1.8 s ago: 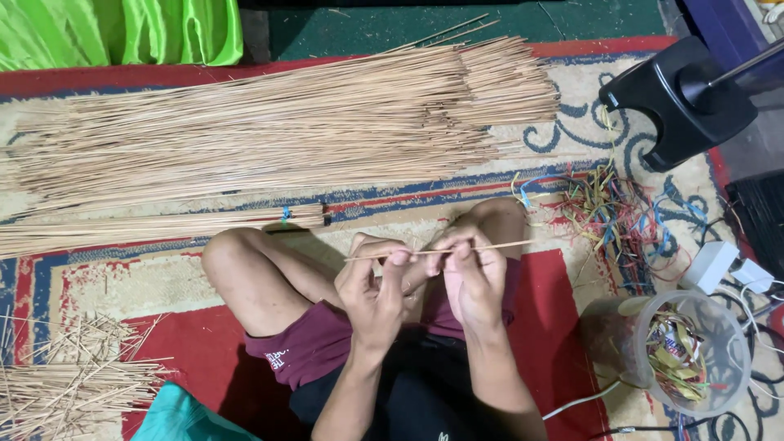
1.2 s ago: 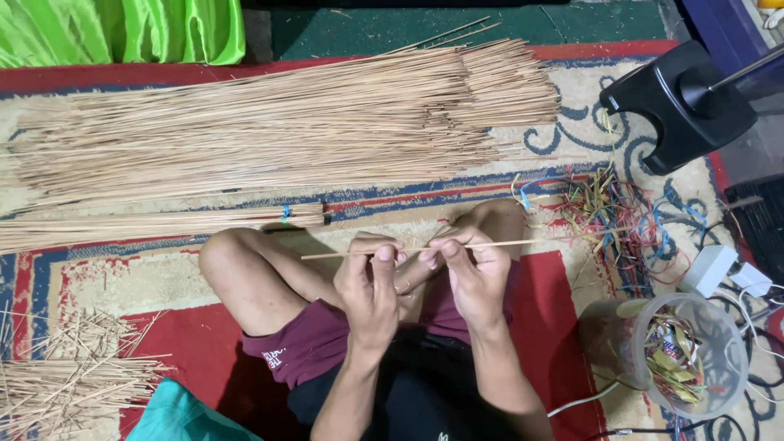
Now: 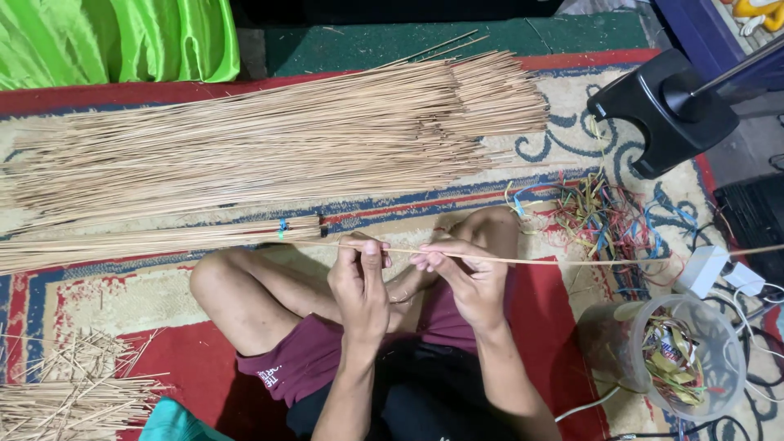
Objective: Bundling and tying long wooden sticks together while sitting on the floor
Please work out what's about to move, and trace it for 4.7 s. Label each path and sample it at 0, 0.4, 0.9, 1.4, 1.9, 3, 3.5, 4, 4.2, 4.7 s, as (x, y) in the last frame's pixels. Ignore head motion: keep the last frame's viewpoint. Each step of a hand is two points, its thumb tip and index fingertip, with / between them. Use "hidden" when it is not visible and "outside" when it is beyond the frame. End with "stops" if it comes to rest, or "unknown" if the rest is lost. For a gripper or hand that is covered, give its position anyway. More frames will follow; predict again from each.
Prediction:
long thin wooden stick: (508, 260) (500, 253) (496, 253) (480, 255) (466, 254) (431, 250) (420, 250) (421, 255) (424, 253) (428, 251)
left hand: (366, 240)/(385, 254) (383, 244)/(398, 244) (389, 248)/(401, 250) (386, 248)/(392, 242) (371, 247)/(370, 246) (378, 246)/(357, 232) (376, 240)/(358, 228) (382, 248)/(362, 242) (374, 244)/(359, 238) (386, 249)/(374, 247)
right hand: (427, 255)/(421, 252) (446, 246)/(436, 242) (453, 248)/(436, 246) (447, 249)/(442, 235) (452, 249)/(444, 239) (446, 241)/(441, 224) (454, 241)/(457, 213) (450, 246)/(449, 227) (453, 243)/(451, 229) (480, 245)/(470, 244)

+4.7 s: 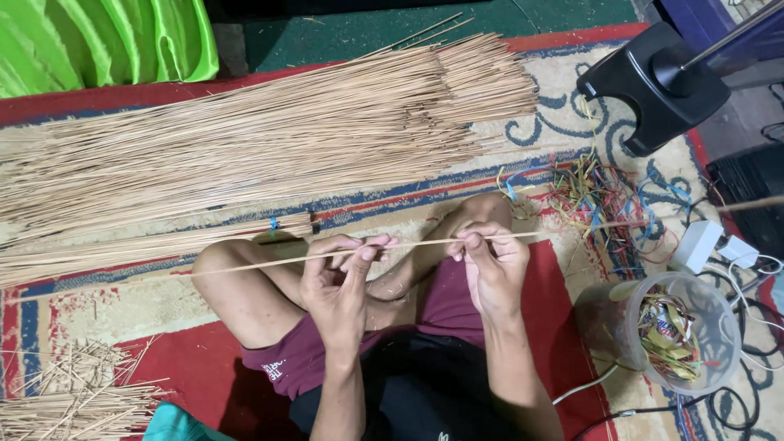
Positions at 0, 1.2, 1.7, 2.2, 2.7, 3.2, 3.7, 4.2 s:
long thin wooden stick: (416, 244) (409, 253) (413, 253) (409, 256) (410, 261) (437, 244) (453, 240) (449, 217)
left hand: (374, 245)/(361, 244) (391, 260)/(376, 259) (399, 265)/(383, 256) (362, 270)/(381, 262) (371, 258)/(384, 261) (392, 254)/(407, 265) (406, 238)/(421, 239) (418, 212)/(429, 217)
right hand: (470, 235)/(460, 234) (487, 232)/(475, 239) (491, 228)/(486, 237) (488, 231)/(483, 241) (418, 264)/(425, 248) (432, 238)/(431, 246) (438, 237)/(446, 246) (474, 206)/(456, 212)

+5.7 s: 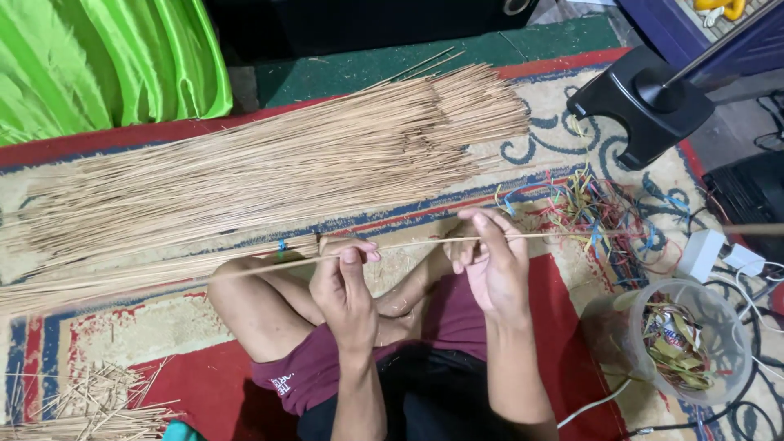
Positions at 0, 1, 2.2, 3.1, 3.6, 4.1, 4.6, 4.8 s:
long thin wooden stick: (410, 244) (407, 247) (408, 242) (407, 241) (404, 240) (371, 240) (365, 249) (355, 252)
left hand: (347, 243)/(377, 246) (351, 248)/(363, 242) (370, 245)/(358, 234) (381, 241)/(372, 240) (383, 240)/(361, 236) (332, 241)/(355, 232) (359, 242)/(378, 242) (353, 244)/(373, 241)
right hand: (478, 219)/(460, 213) (485, 236)/(486, 210) (455, 234)/(458, 205) (428, 236)/(425, 212) (424, 231)/(422, 208) (444, 222)/(432, 214) (410, 235)/(408, 243) (406, 247)/(402, 243)

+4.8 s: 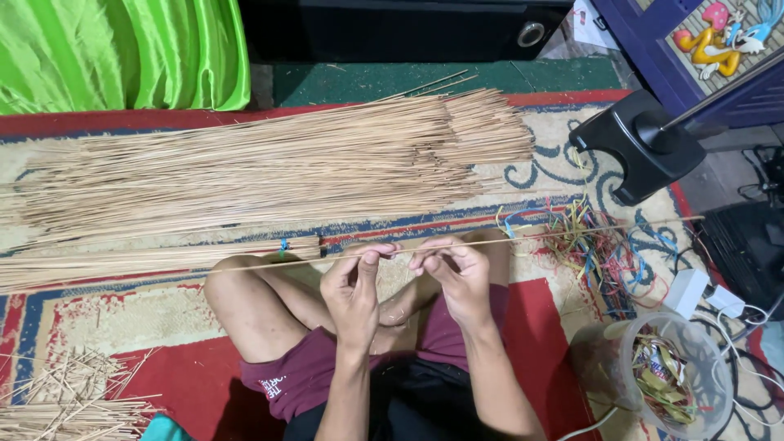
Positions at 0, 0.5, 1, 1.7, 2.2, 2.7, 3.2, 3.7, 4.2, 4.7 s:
long thin wooden stick: (374, 255) (388, 255) (391, 257) (376, 252) (378, 253) (378, 253) (367, 264) (365, 250) (347, 254) (334, 252)
left hand: (374, 247)/(393, 245) (386, 252)/(391, 249) (389, 251)/(393, 252) (379, 249)/(368, 244) (388, 252)/(371, 246) (383, 252)/(366, 248) (395, 258)/(377, 250) (370, 245)/(363, 240) (388, 251)/(382, 243) (369, 248)/(369, 243)
right hand: (423, 255)/(418, 251) (430, 253)/(421, 244) (423, 263)/(420, 255) (440, 245)/(432, 231) (448, 246)/(430, 245) (432, 256)/(423, 253) (428, 252)/(415, 257) (447, 242)/(434, 245) (439, 245)/(429, 245) (437, 246)/(424, 247)

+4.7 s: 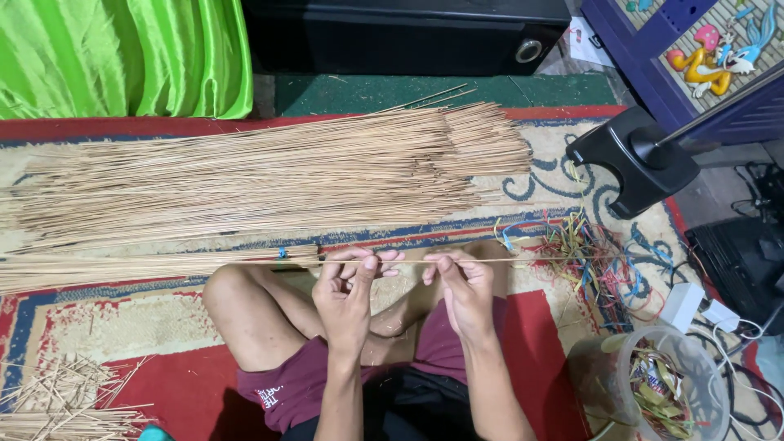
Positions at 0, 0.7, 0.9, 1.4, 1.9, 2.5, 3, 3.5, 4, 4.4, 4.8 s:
long thin wooden stick: (337, 261) (340, 261) (343, 265) (344, 264) (336, 263) (331, 268) (336, 275) (342, 266) (334, 265) (323, 264) (319, 267)
left hand: (372, 257)/(372, 252) (382, 257)/(377, 248) (382, 257)/(373, 252) (394, 258)/(374, 248) (382, 258)/(372, 251) (398, 271)/(390, 255) (401, 266)/(401, 262) (377, 258)/(385, 259) (386, 258)/(371, 249) (382, 252)/(369, 245) (383, 256)/(372, 251)
right hand: (439, 256)/(426, 257) (443, 252)/(429, 255) (441, 255)/(428, 258) (443, 256)/(430, 258) (446, 259)/(431, 260) (467, 253)/(452, 257) (443, 263)/(435, 261) (449, 259)/(439, 250) (449, 254)/(438, 251) (448, 249)/(436, 250) (448, 258)/(438, 255)

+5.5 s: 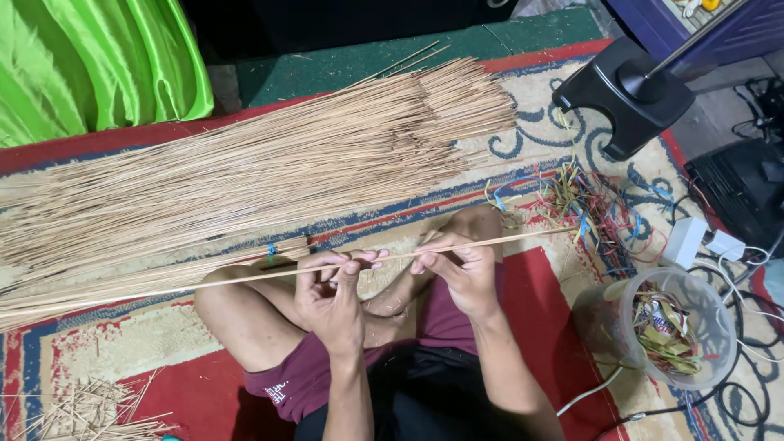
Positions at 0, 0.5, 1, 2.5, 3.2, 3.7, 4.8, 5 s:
long thin wooden stick: (294, 271) (279, 274) (279, 268) (257, 274) (245, 298) (247, 294) (236, 290) (234, 288)
left hand: (355, 254)/(345, 255) (366, 256)/(342, 250) (357, 252)/(339, 253) (356, 256)/(324, 240) (363, 262)/(341, 254) (349, 260)/(329, 256) (340, 259)/(320, 253) (344, 257)/(331, 254)
right hand: (420, 256)/(416, 261) (420, 247)/(415, 245) (407, 262)/(406, 267) (447, 248)/(421, 246) (458, 234)/(436, 250) (437, 244)/(420, 259) (400, 298)/(400, 315) (404, 305)/(407, 322)

